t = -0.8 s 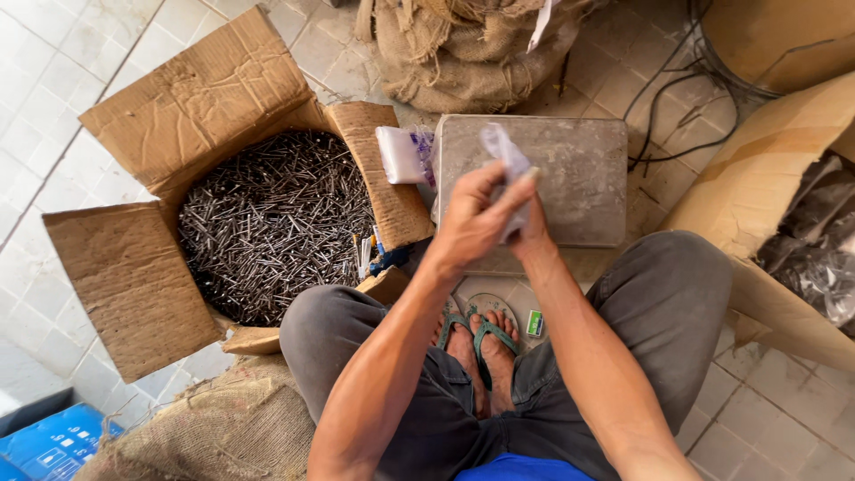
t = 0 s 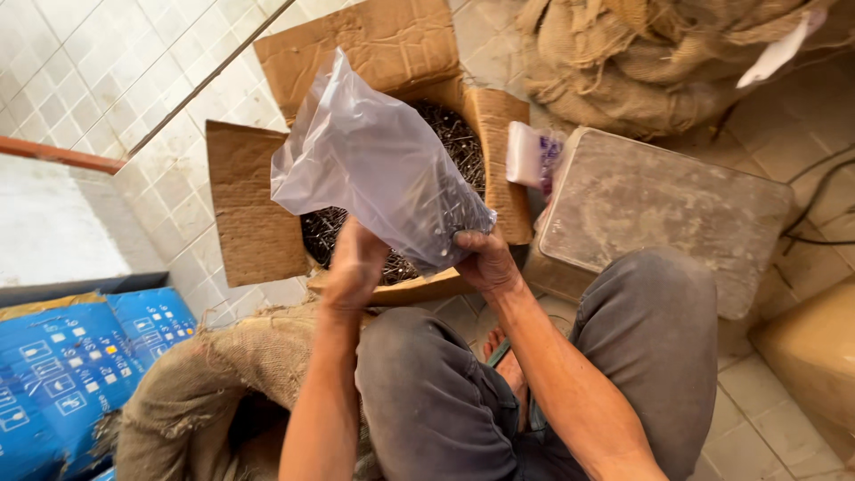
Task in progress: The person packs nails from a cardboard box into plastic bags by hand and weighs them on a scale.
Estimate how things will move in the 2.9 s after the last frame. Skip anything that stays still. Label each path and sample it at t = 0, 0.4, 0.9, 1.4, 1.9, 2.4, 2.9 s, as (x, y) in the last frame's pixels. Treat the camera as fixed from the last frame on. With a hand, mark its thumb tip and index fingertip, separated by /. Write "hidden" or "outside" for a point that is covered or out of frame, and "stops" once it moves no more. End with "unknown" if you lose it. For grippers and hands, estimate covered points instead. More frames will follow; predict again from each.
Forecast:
clear plastic bag of nails: (390, 171) (365, 203) (386, 196) (389, 207) (393, 216) (390, 207) (387, 217)
left hand: (384, 233)/(383, 167) (391, 226)/(383, 213) (409, 212)/(403, 202) (396, 209)/(395, 203) (378, 206)/(388, 208) (394, 205)/(392, 191) (383, 205)/(380, 196)
right hand: (456, 236)/(448, 188) (408, 248)/(419, 206) (416, 232)/(430, 206) (414, 237)/(426, 212) (414, 240)/(426, 216) (414, 243)/(432, 211) (413, 250)/(428, 218)

